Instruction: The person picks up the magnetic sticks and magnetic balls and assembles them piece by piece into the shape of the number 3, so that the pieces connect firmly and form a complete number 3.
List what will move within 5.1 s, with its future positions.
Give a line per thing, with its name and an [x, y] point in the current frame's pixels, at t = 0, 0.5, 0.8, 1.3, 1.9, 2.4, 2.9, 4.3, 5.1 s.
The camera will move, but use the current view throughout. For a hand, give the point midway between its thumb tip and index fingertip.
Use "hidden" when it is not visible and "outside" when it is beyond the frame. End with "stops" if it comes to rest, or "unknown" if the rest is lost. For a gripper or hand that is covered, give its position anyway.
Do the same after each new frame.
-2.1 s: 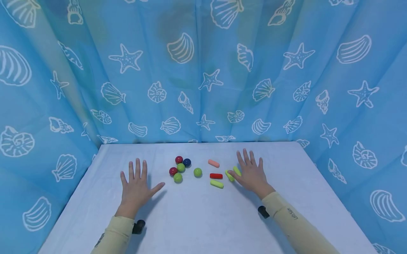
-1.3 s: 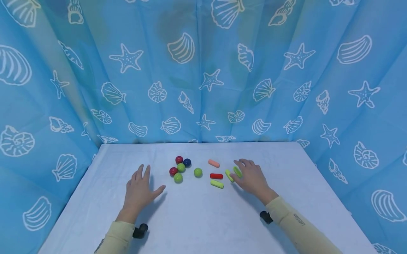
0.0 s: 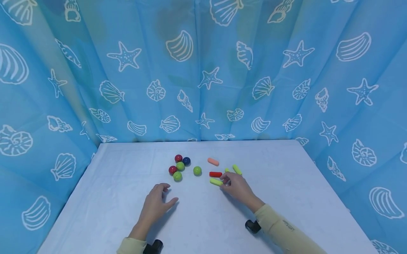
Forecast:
lime green magnetic stick: [216, 182] [214, 185] [211, 188] [205, 192] [196, 198] [193, 200] stops
green magnetic ball: [197, 171] [197, 171] [197, 171] [197, 171] [197, 171] [197, 171] [197, 171] [197, 172] [202, 188]
left hand: [178, 190] [182, 192] [185, 193] [189, 194] [192, 196] stops
right hand: [223, 181] [220, 183] [218, 186] [212, 190] [204, 195] [200, 197] [201, 189] [200, 171] [205, 186]

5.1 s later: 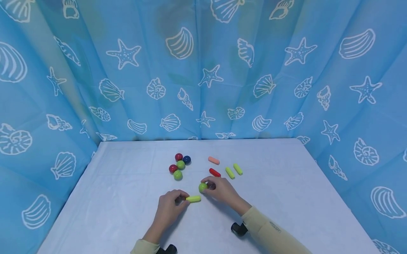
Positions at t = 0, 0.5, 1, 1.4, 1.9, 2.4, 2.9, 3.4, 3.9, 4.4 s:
green magnetic ball: [203, 187] [205, 194] stops
green magnetic ball: [178, 175] [178, 175] [178, 175] [178, 175] [178, 175] [178, 175] [178, 177] [181, 183] [181, 190] [180, 196]
left hand: [193, 195] [193, 196] [193, 195] [192, 194] [182, 181] [182, 172] [184, 174] [186, 180] [186, 187] [186, 192]
right hand: [205, 185] [207, 191] stops

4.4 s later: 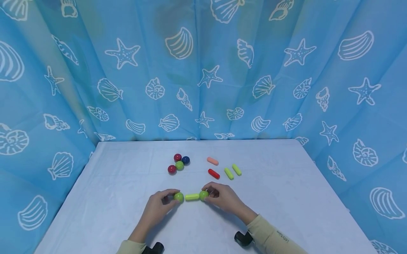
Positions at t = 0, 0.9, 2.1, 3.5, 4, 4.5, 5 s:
red magnetic stick: [214, 174] [214, 174] [214, 174] [212, 172] [208, 183] [206, 181] [203, 182]
left hand: [184, 193] [185, 192] [205, 191] stops
right hand: [206, 192] [206, 192] [209, 192] [214, 171] [209, 182] [208, 179] [206, 178]

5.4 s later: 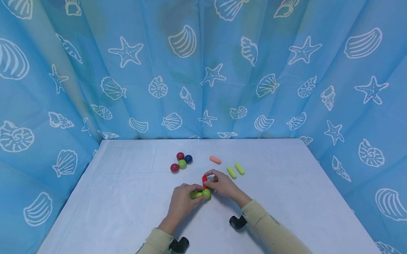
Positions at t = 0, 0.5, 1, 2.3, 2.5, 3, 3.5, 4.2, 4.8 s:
dark blue magnetic ball: [188, 159] [188, 159] [188, 159] [188, 159] [188, 159] [188, 158] [192, 160] [204, 170] [204, 173]
right hand: [208, 178] [208, 177] [208, 178] [199, 160] [196, 158] [191, 156] [195, 158] [207, 167] [207, 169]

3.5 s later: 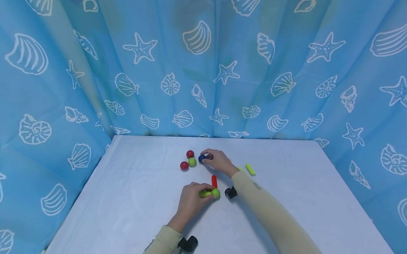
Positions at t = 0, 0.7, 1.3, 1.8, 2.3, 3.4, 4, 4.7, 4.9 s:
dark blue magnetic ball: [202, 159] [214, 170] stops
lime green magnetic stick: [243, 173] [243, 173] [243, 173] [243, 173] [243, 173] [243, 173] [241, 173] [236, 173] [231, 176]
right hand: [205, 157] [217, 166] [217, 169] [216, 169] [217, 169] [236, 168] [243, 168] [237, 172] [232, 174]

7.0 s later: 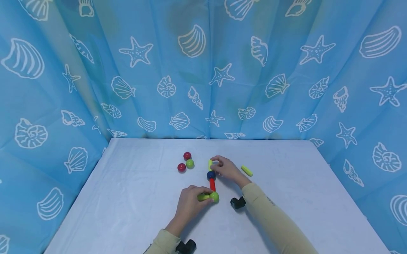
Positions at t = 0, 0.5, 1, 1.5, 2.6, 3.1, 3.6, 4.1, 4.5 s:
green magnetic ball: [190, 164] [190, 164] [190, 164] [190, 164] [189, 164] [195, 163] [204, 159] [210, 158] [211, 160]
right hand: [213, 162] [213, 164] [214, 162] [209, 158] [193, 161] [197, 161] [205, 156] [212, 155] [212, 157]

